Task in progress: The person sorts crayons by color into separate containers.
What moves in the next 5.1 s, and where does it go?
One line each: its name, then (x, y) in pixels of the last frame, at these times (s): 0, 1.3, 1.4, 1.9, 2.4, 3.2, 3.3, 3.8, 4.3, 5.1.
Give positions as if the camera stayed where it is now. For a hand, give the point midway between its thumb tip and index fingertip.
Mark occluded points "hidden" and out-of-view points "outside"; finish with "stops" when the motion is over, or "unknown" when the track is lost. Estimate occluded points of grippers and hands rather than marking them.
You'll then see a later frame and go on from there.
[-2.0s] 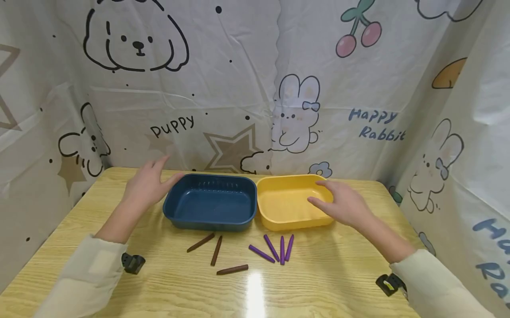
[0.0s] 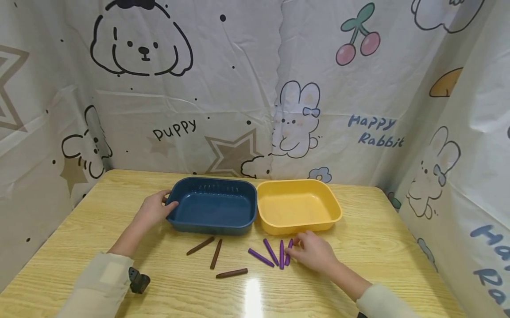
purple crayon: (289, 252) (294, 249) (294, 247) (291, 239) (281, 226) (256, 210) (253, 209) (239, 210) (229, 212) (228, 222)
right hand: (288, 246) (291, 247) (291, 246) (289, 239) (279, 226) (255, 212) (252, 211) (239, 210) (229, 211) (231, 207)

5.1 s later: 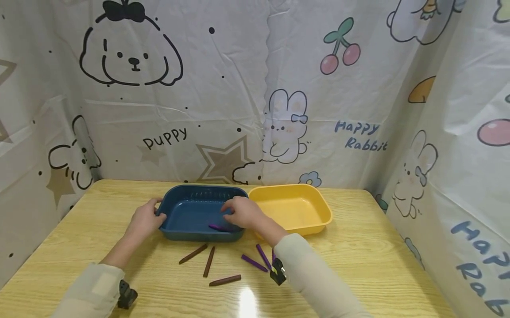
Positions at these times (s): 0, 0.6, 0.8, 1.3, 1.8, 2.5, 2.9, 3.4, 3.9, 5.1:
purple crayon: (273, 256) (273, 256) (273, 256) (273, 256) (273, 256) (275, 259) (275, 260) (277, 256) (281, 253) (272, 236)
right hand: (223, 213) (243, 213) (250, 217) (264, 232) (275, 247) (273, 251) (273, 251) (275, 254) (279, 251) (271, 235)

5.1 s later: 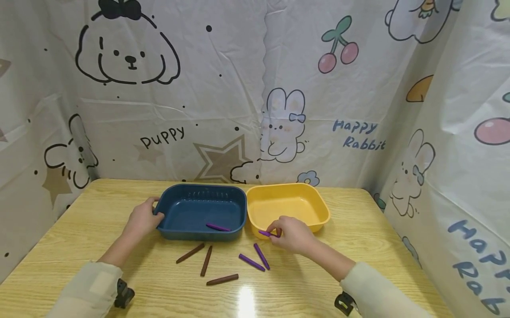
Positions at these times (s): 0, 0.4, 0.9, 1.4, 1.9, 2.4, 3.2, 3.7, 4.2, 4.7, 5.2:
purple crayon: (269, 235) (261, 226) (245, 217) (231, 214) (225, 216) stops
right hand: (268, 235) (260, 227) (245, 218) (231, 213) (225, 215) (221, 214) (223, 211) (233, 213) (245, 224) (256, 237) (263, 248)

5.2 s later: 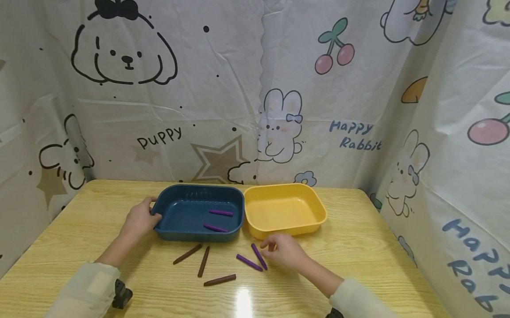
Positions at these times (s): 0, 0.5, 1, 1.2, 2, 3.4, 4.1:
purple crayon: (259, 256) (259, 256) (261, 253) (262, 253) (261, 239) (238, 213) (224, 209)
right hand: (261, 248) (257, 253) (263, 253) (265, 253) (264, 241) (240, 214) (226, 211)

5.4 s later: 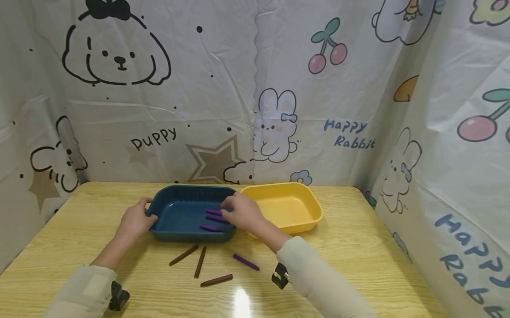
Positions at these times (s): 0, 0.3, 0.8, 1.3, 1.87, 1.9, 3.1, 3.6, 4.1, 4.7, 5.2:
purple crayon: (246, 262) (246, 262) (246, 262) (246, 262) (246, 262) (246, 262) (245, 261) (246, 261) (248, 254) (247, 242) (245, 233)
right hand: (222, 209) (229, 212) (237, 222) (246, 236) (250, 250) (250, 251) (245, 260) (246, 260) (248, 254) (247, 242) (246, 234)

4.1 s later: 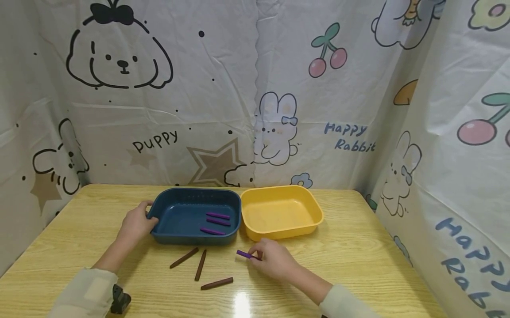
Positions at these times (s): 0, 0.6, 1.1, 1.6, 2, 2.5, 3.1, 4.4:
purple crayon: (249, 256) (247, 245) (246, 235) (242, 228) (237, 222) (228, 216) (223, 216) (215, 224)
right hand: (249, 257) (248, 245) (246, 237) (243, 230) (238, 224) (229, 218) (219, 217) (216, 212)

